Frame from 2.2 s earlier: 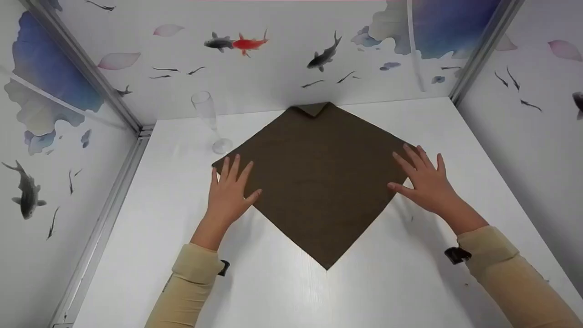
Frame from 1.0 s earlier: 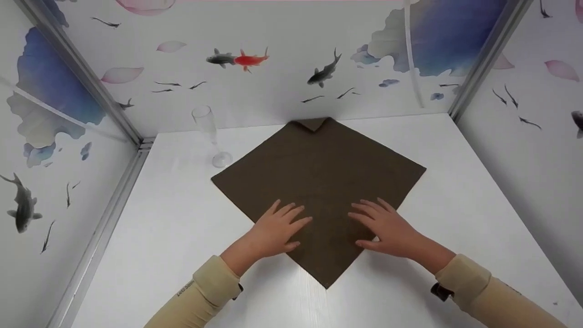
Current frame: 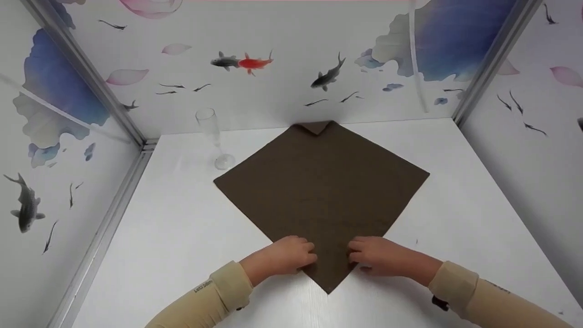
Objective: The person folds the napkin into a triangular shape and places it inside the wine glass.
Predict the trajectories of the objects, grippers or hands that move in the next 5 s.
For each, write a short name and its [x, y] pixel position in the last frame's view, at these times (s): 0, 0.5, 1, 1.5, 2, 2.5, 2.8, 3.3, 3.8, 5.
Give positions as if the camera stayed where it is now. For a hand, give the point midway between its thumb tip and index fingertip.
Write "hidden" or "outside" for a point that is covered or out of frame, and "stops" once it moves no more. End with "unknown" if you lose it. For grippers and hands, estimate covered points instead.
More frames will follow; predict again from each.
left hand: [310, 265] [312, 265] [312, 263] [306, 255] [311, 246] [312, 245] [312, 240] [311, 238] [304, 238] [300, 221]
right hand: [359, 268] [358, 267] [355, 265] [354, 258] [348, 244] [353, 252] [357, 244] [359, 243] [361, 242] [365, 222]

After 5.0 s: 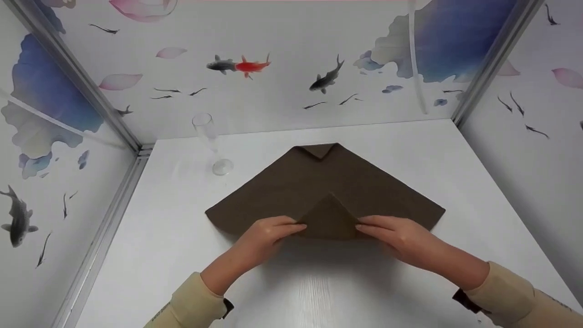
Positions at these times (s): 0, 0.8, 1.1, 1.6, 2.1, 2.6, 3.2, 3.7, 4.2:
brown cloth napkin: [323, 200] [323, 200] [323, 200] [322, 199] [322, 198] [322, 195] [320, 185] stops
left hand: [302, 230] [299, 186] [299, 179] [299, 178] [303, 178] [302, 175] [303, 156] stops
right hand: [368, 231] [358, 184] [355, 178] [351, 176] [350, 178] [349, 174] [343, 157] [339, 158] [337, 156]

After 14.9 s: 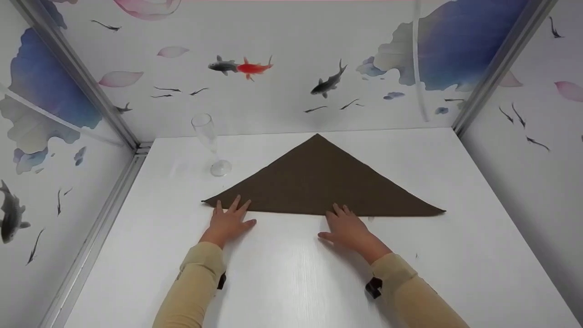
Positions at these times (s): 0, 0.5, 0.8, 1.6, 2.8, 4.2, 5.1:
brown cloth napkin: [321, 183] [321, 183] [321, 183] [321, 183] [320, 183] [327, 178] [331, 174]
left hand: [257, 211] [246, 209] [250, 209] [278, 218] [260, 218] [257, 236] [272, 233]

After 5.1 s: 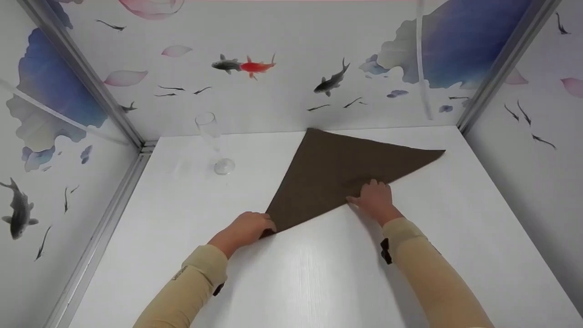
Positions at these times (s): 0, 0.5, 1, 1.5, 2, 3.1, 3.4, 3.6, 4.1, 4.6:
brown cloth napkin: [334, 172] [336, 173] [338, 173] [340, 175] [341, 179] [351, 183] [355, 183] [358, 183] [366, 185] [369, 186]
left hand: [275, 230] [289, 216] [298, 215] [304, 219] [312, 225] [327, 215] [332, 212] unknown
right hand: [361, 197] [364, 199] [371, 195] [360, 194] [341, 217] [358, 225] [366, 224] [372, 223] [388, 223] [395, 224]

